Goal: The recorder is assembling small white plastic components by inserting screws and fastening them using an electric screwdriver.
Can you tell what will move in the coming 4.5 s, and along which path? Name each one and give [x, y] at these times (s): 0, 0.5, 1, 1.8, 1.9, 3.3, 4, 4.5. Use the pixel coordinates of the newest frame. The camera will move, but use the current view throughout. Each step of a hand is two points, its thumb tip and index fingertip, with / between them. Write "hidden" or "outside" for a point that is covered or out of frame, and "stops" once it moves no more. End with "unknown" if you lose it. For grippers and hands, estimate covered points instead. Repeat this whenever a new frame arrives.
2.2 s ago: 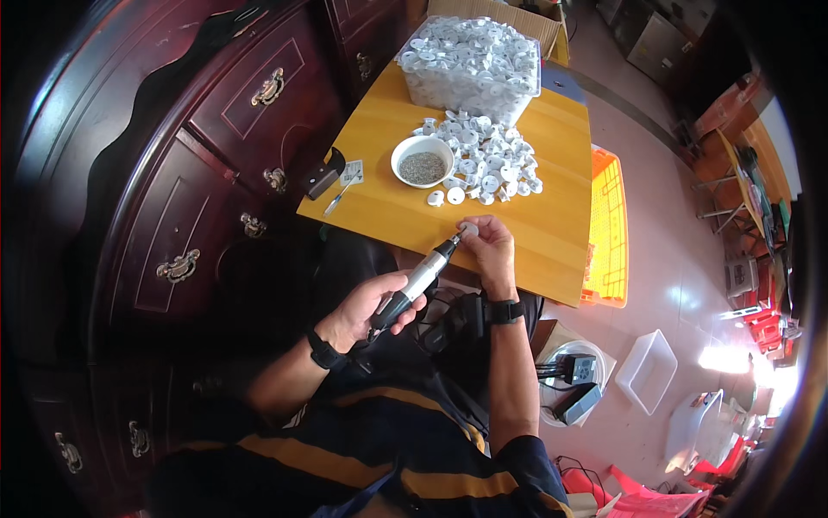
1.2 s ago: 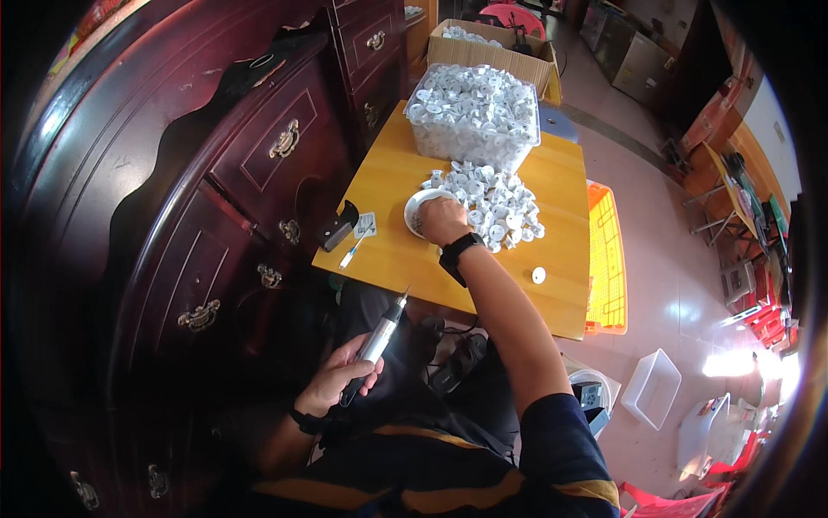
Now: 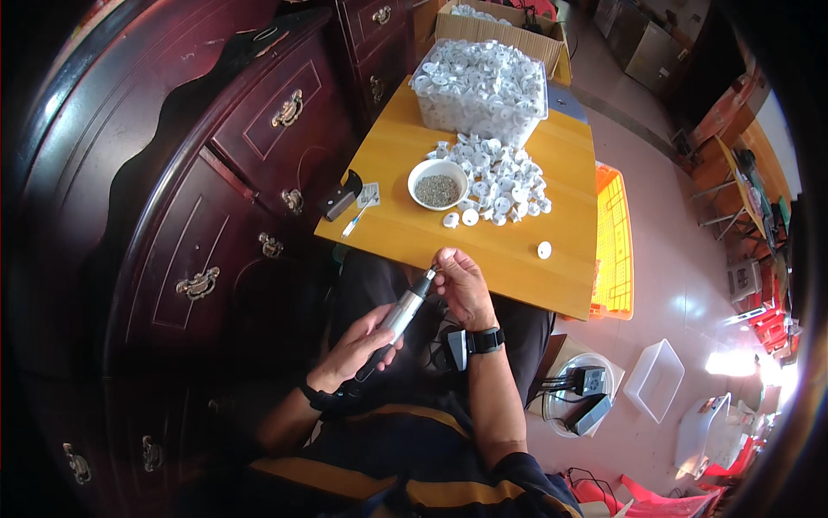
white plastic component: [450, 220] [450, 220] [450, 220] [450, 220] [450, 220] [455, 245] stops
left hand: [393, 330]/[404, 311] [392, 335]/[404, 314] [389, 336]/[402, 317] [388, 329]/[399, 307] [388, 328]/[399, 305] [401, 324]/[407, 304] [407, 316]/[412, 297] unknown
right hand: [444, 250]/[438, 258] [447, 253]/[438, 264] [448, 256]/[439, 270] [443, 251]/[430, 253] [446, 248]/[433, 249] [455, 243]/[454, 237] stops

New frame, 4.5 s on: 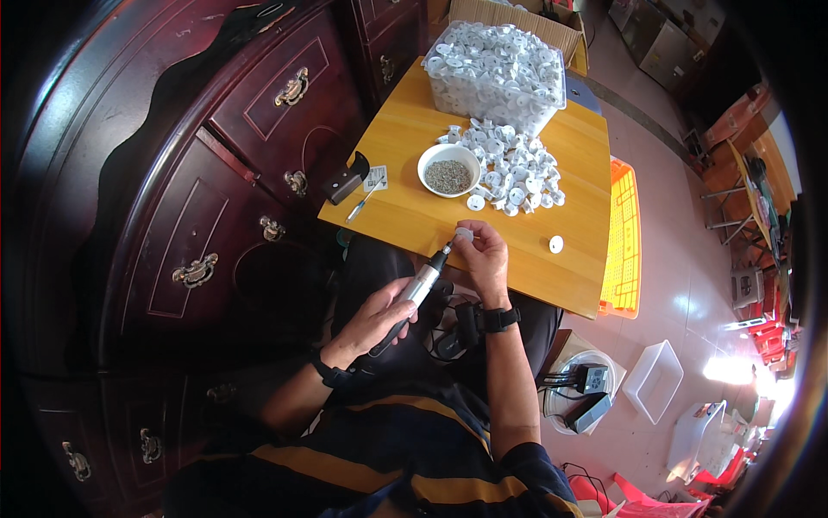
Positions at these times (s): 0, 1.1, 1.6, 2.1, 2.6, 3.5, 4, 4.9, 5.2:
electric screwdriver: hidden [417, 285] [402, 300] [385, 308] stops
white plastic component: [463, 236] [461, 237] [519, 247] [534, 245] [548, 244] stops
right hand: [456, 237]/[459, 224] [453, 238]/[456, 227] [507, 242]/[507, 234] [511, 204]/[510, 194] [450, 179]/[452, 177] [470, 202]/[467, 198] [451, 231]/[448, 233] [432, 255]/[431, 250] [432, 253]/[432, 248]

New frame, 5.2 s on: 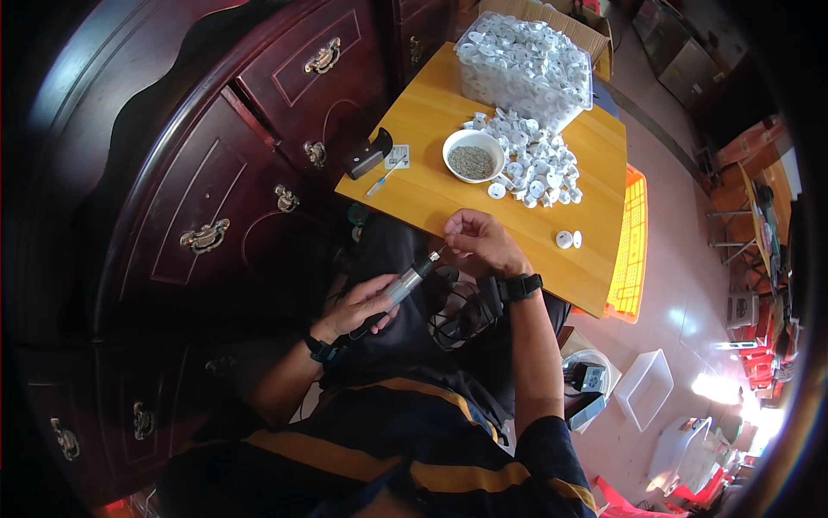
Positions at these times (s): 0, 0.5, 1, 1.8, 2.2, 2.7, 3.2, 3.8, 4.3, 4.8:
electric screwdriver: [401, 287] [399, 283] [409, 275] [443, 266] [444, 259] [445, 260] [446, 259] [445, 260] [452, 260] [416, 273]
white plastic component: [497, 190] [497, 190] [493, 192] [500, 214] [497, 214] [496, 215] [496, 216] [491, 221] [499, 217] hidden
left hand: [392, 299]/[408, 281] [390, 296]/[405, 279] [398, 288]/[412, 270] [440, 281]/[446, 260] [441, 275]/[446, 256] [441, 275]/[446, 257] [442, 276]/[446, 257] [440, 273]/[446, 257] [439, 265]/[455, 260] [407, 288]/[420, 267]
right hand: [450, 237]/[450, 232] [461, 223]/[460, 213] [494, 196]/[505, 188] [494, 215]/[497, 203] [489, 216]/[493, 204] [488, 217]/[491, 206] [488, 217]/[490, 207] [485, 223]/[487, 212] [492, 221]/[495, 210] [550, 220]/[552, 210]

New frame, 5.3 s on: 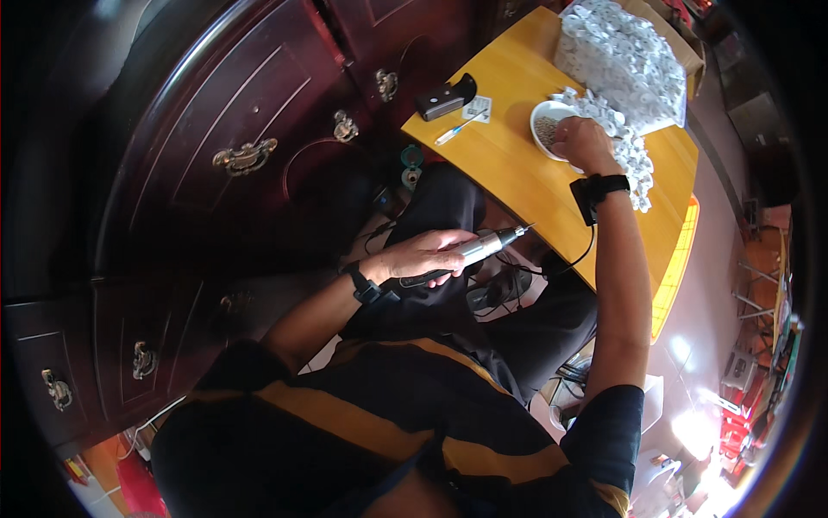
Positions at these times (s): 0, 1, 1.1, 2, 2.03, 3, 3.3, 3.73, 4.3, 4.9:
electric screwdriver: [476, 249] [479, 243] [476, 241] [488, 206] [488, 206] [499, 242] [502, 244] [509, 245] [505, 248] [496, 241]
left hand: [469, 258]/[480, 240] [462, 252]/[482, 251] [459, 249]/[479, 251] [466, 203]/[495, 207] [467, 203]/[495, 207] [489, 265]/[504, 237] [492, 275]/[503, 233] [497, 272]/[509, 228] [498, 267]/[511, 240] [490, 258]/[499, 235]
right hand: [560, 146]/[560, 138] [568, 133]/[567, 129] [574, 131]/[572, 128] [555, 197]/[552, 186] [554, 198]/[551, 187] [568, 213]/[569, 208] [576, 213]/[575, 206] [583, 215]/[583, 206] [578, 216]/[577, 207] [590, 204]/[589, 193]

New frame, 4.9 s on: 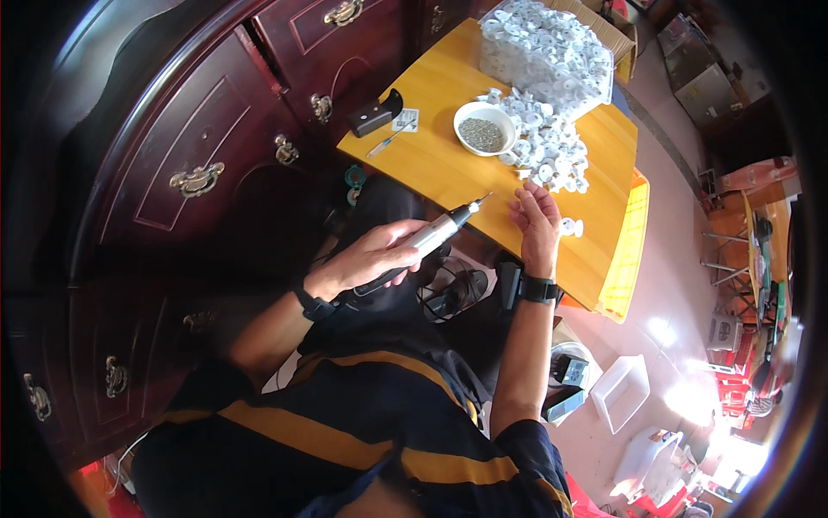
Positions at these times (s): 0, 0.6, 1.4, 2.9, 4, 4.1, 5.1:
electric screwdriver: [431, 236] [427, 233] [446, 235] [447, 236] [483, 214] [487, 213] [517, 179]
white plastic component: hidden [526, 175] [503, 202] [500, 206] [556, 224] [558, 223] [561, 219]
left hand: [424, 251]/[435, 231] [420, 250]/[430, 229] [442, 251]/[447, 234] [440, 248]/[448, 235] [472, 237]/[483, 201] [476, 235]/[487, 200] [521, 171]/[518, 150]
right hand: [526, 191]/[524, 183] [521, 177]/[528, 168] [502, 203]/[501, 194] [493, 207]/[498, 200] [558, 220]/[561, 211] [559, 219]/[562, 211] [491, 218]/[491, 211]

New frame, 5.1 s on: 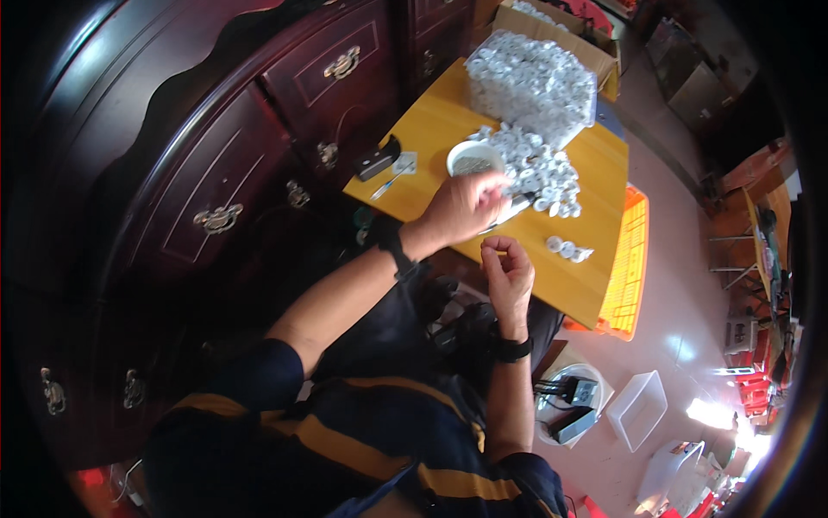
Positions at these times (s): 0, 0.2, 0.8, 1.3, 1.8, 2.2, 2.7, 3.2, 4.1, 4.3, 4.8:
left hand: [509, 203]/[506, 184] [451, 133]/[469, 133] [476, 221]/[478, 210] [470, 261]/[472, 249] [484, 243]/[479, 236] [486, 250]/[483, 235] [487, 240]/[482, 234] [483, 202]/[486, 206] [467, 184]/[473, 184] [467, 188]/[471, 189] [469, 192]/[471, 193]
right hand: [486, 250]/[486, 243] [434, 261]/[427, 241] [392, 296]/[402, 283] [394, 277]/[396, 269] [398, 308]/[405, 305] [384, 315]/[387, 302] [387, 306]/[393, 301] [391, 301]/[394, 296] [381, 292]/[397, 269] [385, 287]/[392, 268] [399, 275]/[401, 271]

